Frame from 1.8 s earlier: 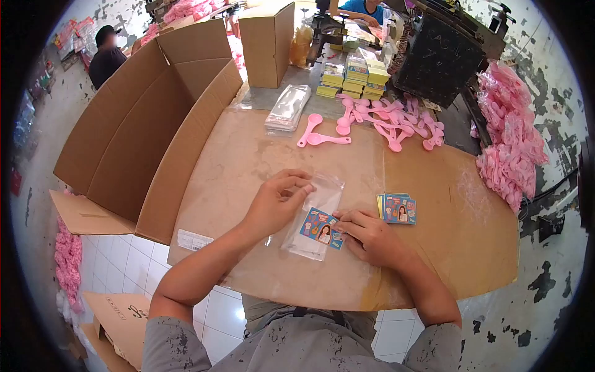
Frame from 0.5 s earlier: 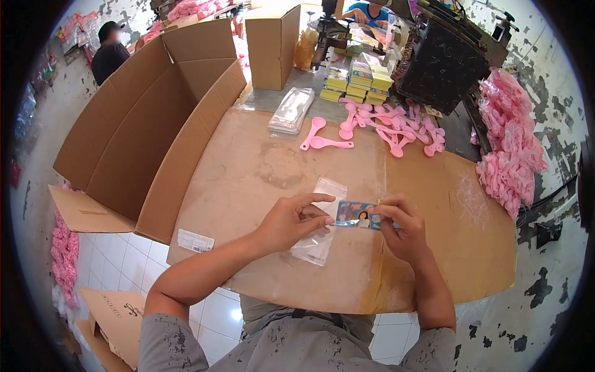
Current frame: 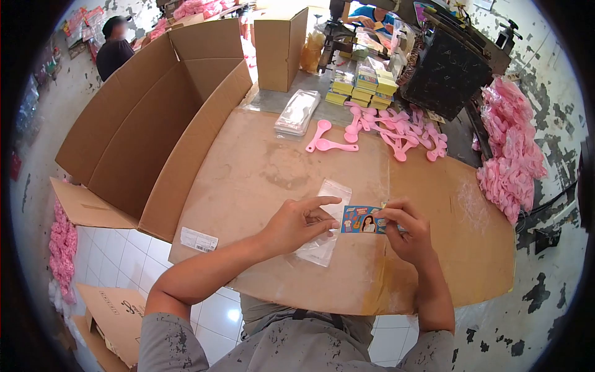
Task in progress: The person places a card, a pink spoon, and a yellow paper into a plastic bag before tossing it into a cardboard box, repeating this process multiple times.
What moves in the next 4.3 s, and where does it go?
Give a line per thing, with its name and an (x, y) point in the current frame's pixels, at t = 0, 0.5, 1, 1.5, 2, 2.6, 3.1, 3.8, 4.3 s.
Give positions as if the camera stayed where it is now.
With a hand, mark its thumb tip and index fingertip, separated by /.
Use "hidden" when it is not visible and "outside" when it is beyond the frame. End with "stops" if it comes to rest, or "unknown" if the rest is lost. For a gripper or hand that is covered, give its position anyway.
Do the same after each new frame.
blue picture card with yellow back: (363, 219) (377, 198) (357, 228) (350, 230) (325, 221) (324, 223) (322, 247) (336, 245) (351, 243)
clear plastic bag: (318, 229) (325, 228) (322, 234) (322, 243) (325, 220) (323, 224) (326, 242) (351, 228) (352, 236)
pink plastic spoon: (336, 146) (336, 146) (336, 146) (336, 146) (332, 146) (370, 192) (336, 234) (353, 235) (345, 265)
left hand: (334, 226)/(339, 202) (334, 227)/(341, 202) (336, 233)/(345, 206) (338, 237)/(346, 213) (330, 208)/(335, 188) (330, 210)/(335, 196) (339, 228)/(346, 219) (340, 238)/(353, 206) (345, 217)/(357, 196)
right hand: (391, 218)/(382, 211) (402, 205)/(396, 197) (383, 230)/(375, 223) (369, 221)/(366, 212) (348, 157)/(342, 155) (375, 197)/(370, 187) (350, 211)/(335, 193) (375, 222)/(369, 215) (376, 206)/(378, 196)

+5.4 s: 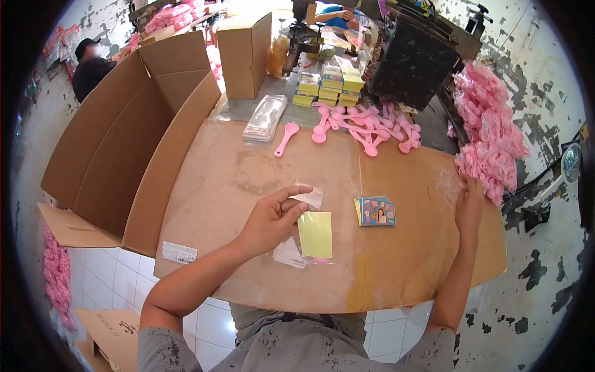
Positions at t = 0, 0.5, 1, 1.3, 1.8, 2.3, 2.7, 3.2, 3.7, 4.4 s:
blue picture card with yellow back: (315, 234) (324, 230) (321, 234) (321, 235) (323, 233) (326, 228) (155, 100) hidden hidden hidden
clear plastic bag: (315, 231) (324, 230) (322, 234) (321, 237) (323, 235) (326, 232) (153, 103) hidden hidden hidden
pink plastic spoon: (321, 259) (321, 257) (322, 254) (320, 255) (323, 257) (325, 262) (146, 107) hidden hidden hidden
blue picture card with yellow back: (378, 212) (378, 212) (378, 212) (378, 212) (378, 212) (378, 212) (378, 212) (377, 206) (322, 249) (353, 197)
clear plastic bag: (298, 225) (298, 225) (298, 225) (298, 225) (298, 225) (298, 225) (298, 225) (294, 237) (298, 243) (304, 242)
left hand: (306, 207)/(312, 192) (309, 215)/(314, 200) (309, 218)/(315, 212) (305, 214)/(315, 212) (309, 219)/(313, 210) (312, 229)/(318, 223) (290, 190)/(287, 174) (298, 218)/(299, 204) (304, 221)/(307, 207) (307, 215)/(309, 198)
right hand: (464, 192)/(462, 175) (332, 220)/(325, 207) (343, 217)/(337, 212) (343, 223)/(336, 214) (342, 215)/(338, 201) (345, 230)/(339, 219) (394, 207)/(394, 189) (395, 200)/(396, 192) (336, 247)/(333, 241) (367, 198)/(368, 185)

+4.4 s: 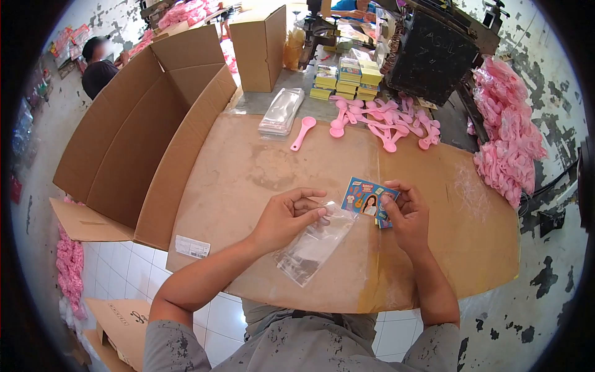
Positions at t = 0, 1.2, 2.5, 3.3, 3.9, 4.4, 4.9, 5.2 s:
blue picture card with yellow back: (370, 198) (302, 227) (300, 254) (297, 263) (309, 261) (312, 271) (318, 253) (325, 248)
clear plastic bag: (318, 240) (318, 218) (325, 237) (324, 240) (327, 245) (327, 252) (328, 238) (330, 238)
pink plastic spoon: (303, 132) (314, 165) (331, 239) (318, 261) (310, 274) (309, 283) (324, 267) (328, 265)
left hand: (322, 212)/(325, 195) (315, 200)/(321, 190) (322, 216)/(330, 196) (316, 223)/(324, 197) (324, 226)/(335, 203) (327, 234)/(336, 209) (320, 218)/(326, 190) (322, 213)/(324, 184)
right hand: (385, 197)/(386, 183) (327, 164)/(316, 157) (343, 222)/(340, 214) (327, 210)/(328, 199) (383, 211)/(384, 199) (345, 211)/(347, 206) (489, 188)/(491, 178) (441, 192)/(441, 177)

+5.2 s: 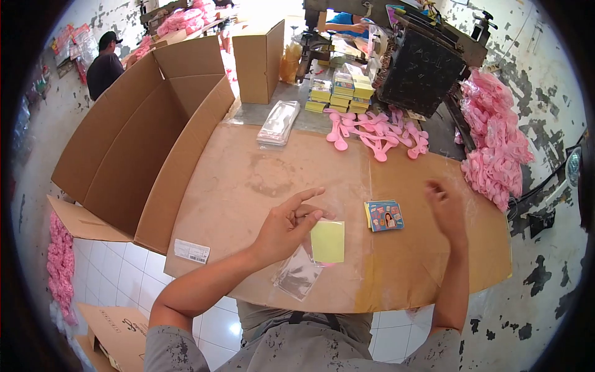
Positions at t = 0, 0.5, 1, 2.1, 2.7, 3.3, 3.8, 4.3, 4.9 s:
blue picture card with yellow back: (327, 241) (334, 236) (337, 239) (173, 95) hidden hidden hidden hidden hidden
clear plastic bag: (327, 239) (334, 237) (337, 241) (171, 95) hidden hidden hidden hidden hidden
pink plastic spoon: (327, 263) (332, 256) (335, 262) (163, 93) hidden hidden hidden hidden hidden
blue picture card with yellow back: (386, 216) (386, 216) (386, 216) (386, 216) (380, 209) (345, 245) (354, 232) (365, 215) (343, 227)
clear plastic bag: (303, 267) (303, 267) (303, 267) (303, 267) (310, 255) (318, 247) (311, 239) (314, 244) (318, 249)
left hand: (320, 215)/(322, 189) (320, 218)/(327, 206) (321, 220)/(329, 216) (280, 171)/(278, 159) (323, 234)/(321, 214) (319, 235)/(320, 223) (314, 214)/(316, 198) (324, 230)/(323, 205) (327, 235)/(331, 216)
right hand: (429, 196)/(429, 182) (346, 223)/(342, 212) (359, 222)/(353, 218) (388, 214)/(386, 197) (389, 212)/(389, 206) (355, 244)/(353, 238) (355, 232)/(353, 226) (368, 216)/(365, 205) (353, 221)/(355, 211)

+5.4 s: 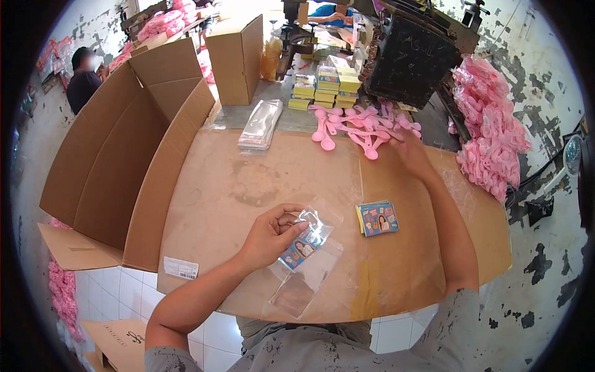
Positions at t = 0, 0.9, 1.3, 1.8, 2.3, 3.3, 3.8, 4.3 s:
blue picture card with yellow back: (303, 245) (306, 250) (305, 252) (302, 253) (301, 249) (310, 261) (302, 266) (327, 259)
clear plastic bag: (301, 246) (311, 245) (307, 246) (305, 251) (299, 254) (305, 268) (297, 266) (318, 263)
pink plastic spoon: hidden hidden hidden hidden (367, 196) (331, 219) (298, 259) (320, 252)
pile of pink plastic spoons: (366, 126) (355, 149) (350, 152) (346, 155) stops
left hand: (304, 227)/(306, 211) (306, 232)/(310, 216) (305, 231)/(310, 216) (309, 236)/(312, 227) (307, 232)/(313, 219) (313, 241)/(321, 229) (311, 234)/(319, 226) (313, 263)/(322, 227)
right hand: (394, 143)/(395, 132) (380, 133)/(375, 121) (379, 122)/(372, 111) (382, 172)/(370, 166) (363, 205)/(357, 194) (338, 204)/(346, 181) (331, 223)/(324, 210) (339, 235)/(335, 228)

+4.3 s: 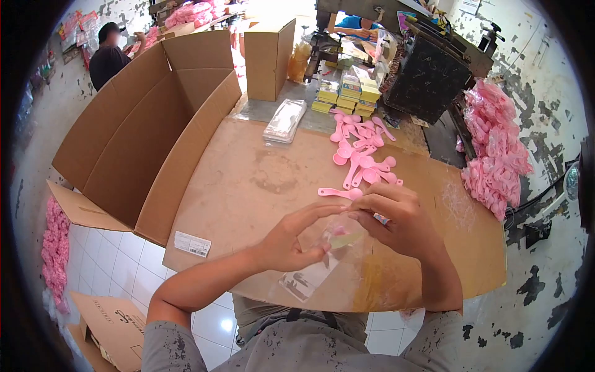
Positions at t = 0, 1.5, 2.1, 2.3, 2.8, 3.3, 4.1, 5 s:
blue picture card with yellow back: (345, 238) (330, 247) (334, 236) (336, 236) (336, 238) (334, 233) (174, 84) hidden
clear plastic bag: (342, 233) (330, 240) (334, 237) (336, 237) (336, 239) (334, 234) (174, 84) hidden
pink plastic spoon: (339, 231) hidden hidden hidden hidden (334, 258) (166, 89) hidden
blue picture card with yellow back: (388, 221) (388, 221) (388, 221) (388, 221) (388, 221) (388, 221) (388, 221) (369, 215)
clear plastic bag: (312, 269) (312, 269) (312, 269) (312, 269) (312, 269) (312, 269) (312, 269) (317, 245)
left hand: (331, 242)/(343, 209) (326, 217)/(333, 196) (324, 219)/(330, 210) (323, 219)/(331, 212) (324, 222)/(331, 214) (321, 214)/(329, 206) (287, 172)/(284, 160) (323, 225)/(325, 207)
right hand: (358, 216)/(356, 209) (469, 215)/(471, 202) (350, 221)/(345, 211) (354, 218)/(349, 213) (354, 222)/(350, 217) (349, 226)/(345, 214) (390, 216)/(389, 203) (377, 217)/(379, 208)

